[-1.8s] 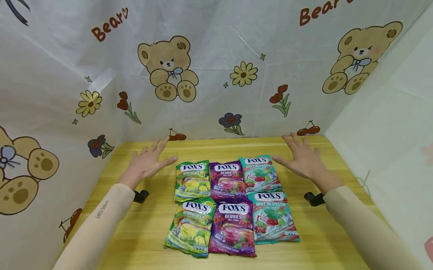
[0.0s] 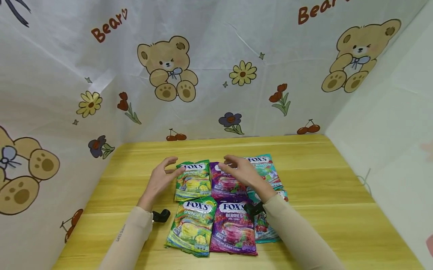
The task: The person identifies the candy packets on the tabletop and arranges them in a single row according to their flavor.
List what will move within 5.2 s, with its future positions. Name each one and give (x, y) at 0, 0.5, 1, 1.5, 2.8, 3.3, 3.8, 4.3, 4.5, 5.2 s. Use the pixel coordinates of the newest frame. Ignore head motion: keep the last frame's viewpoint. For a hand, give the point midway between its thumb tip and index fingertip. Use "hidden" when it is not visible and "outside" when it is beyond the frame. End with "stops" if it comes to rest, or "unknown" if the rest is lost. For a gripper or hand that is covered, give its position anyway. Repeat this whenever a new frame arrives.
green Fox's candy packet: (193, 180) (193, 180) (193, 180) (191, 180) (185, 168) (175, 162) (166, 157) (159, 154) stops
left hand: (183, 163) (185, 165) (181, 172) (180, 172) (176, 167) (167, 162) (159, 158) (151, 156) stops
right hand: (224, 162) (215, 166) (209, 171) (205, 171) (199, 169) (191, 169) (182, 170) (174, 168) stops

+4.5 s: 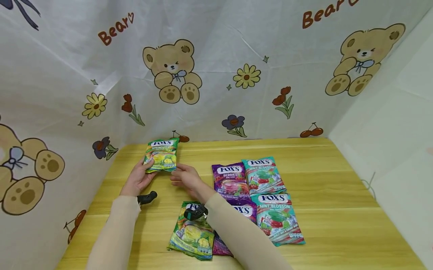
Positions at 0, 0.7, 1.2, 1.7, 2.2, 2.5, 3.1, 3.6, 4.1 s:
left hand: (153, 156) (152, 156) (151, 156) (139, 159) (152, 166) (167, 176) (181, 195) (181, 206) (183, 210)
right hand: (176, 169) (176, 169) (177, 169) (185, 169) (203, 181) (212, 189) (222, 207) (223, 220) (221, 219)

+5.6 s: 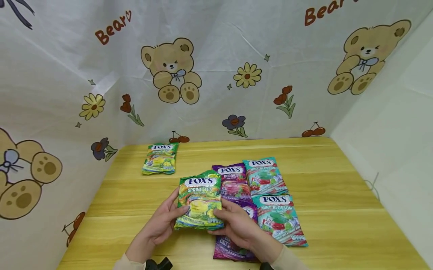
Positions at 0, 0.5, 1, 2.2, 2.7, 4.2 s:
green Fox's candy packet: (199, 201) (201, 189) (196, 172) (187, 152) (188, 155) (189, 156)
left hand: (187, 195) (193, 189) (187, 173) (175, 156) (176, 156) (172, 156)
right hand: (214, 203) (211, 197) (207, 182) (205, 159) (206, 159) (205, 163)

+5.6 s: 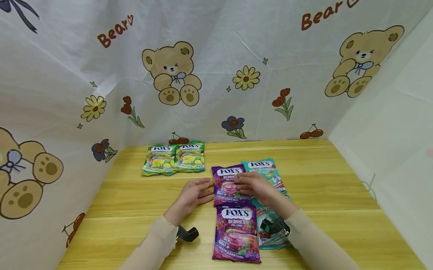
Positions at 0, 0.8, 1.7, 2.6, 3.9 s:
purple Fox's Berries candy packet: (229, 184) (230, 185) (230, 185) (228, 184) (225, 167)
left hand: (212, 182) (214, 182) (217, 182) (214, 179) (214, 167)
right hand: (241, 178) (248, 181) (247, 183) (246, 178) (236, 169)

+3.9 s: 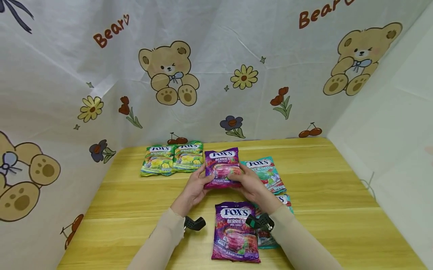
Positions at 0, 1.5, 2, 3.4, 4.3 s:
purple Fox's Berries candy packet: (223, 167) (218, 155) (215, 154) (216, 157) (217, 157)
left hand: (213, 167) (207, 160) (205, 161) (202, 169) (207, 187)
right hand: (235, 169) (227, 156) (226, 156) (231, 160) (245, 181)

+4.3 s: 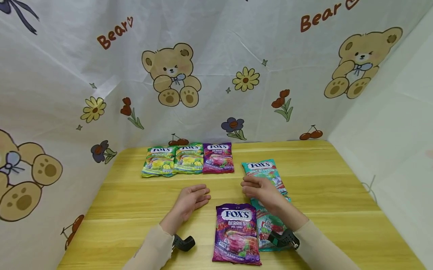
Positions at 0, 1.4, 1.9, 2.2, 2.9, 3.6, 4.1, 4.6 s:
purple Fox's Berries candy packet: (237, 234) (235, 234) (230, 235) (228, 233) (230, 219) (238, 203) (239, 189) (239, 173)
left hand: (208, 189) (219, 221) (222, 221) (220, 219) (222, 207) (228, 191) (232, 183) (231, 171)
right hand: (247, 183) (260, 223) (257, 225) (256, 226) (253, 215) (253, 198) (254, 184) (253, 170)

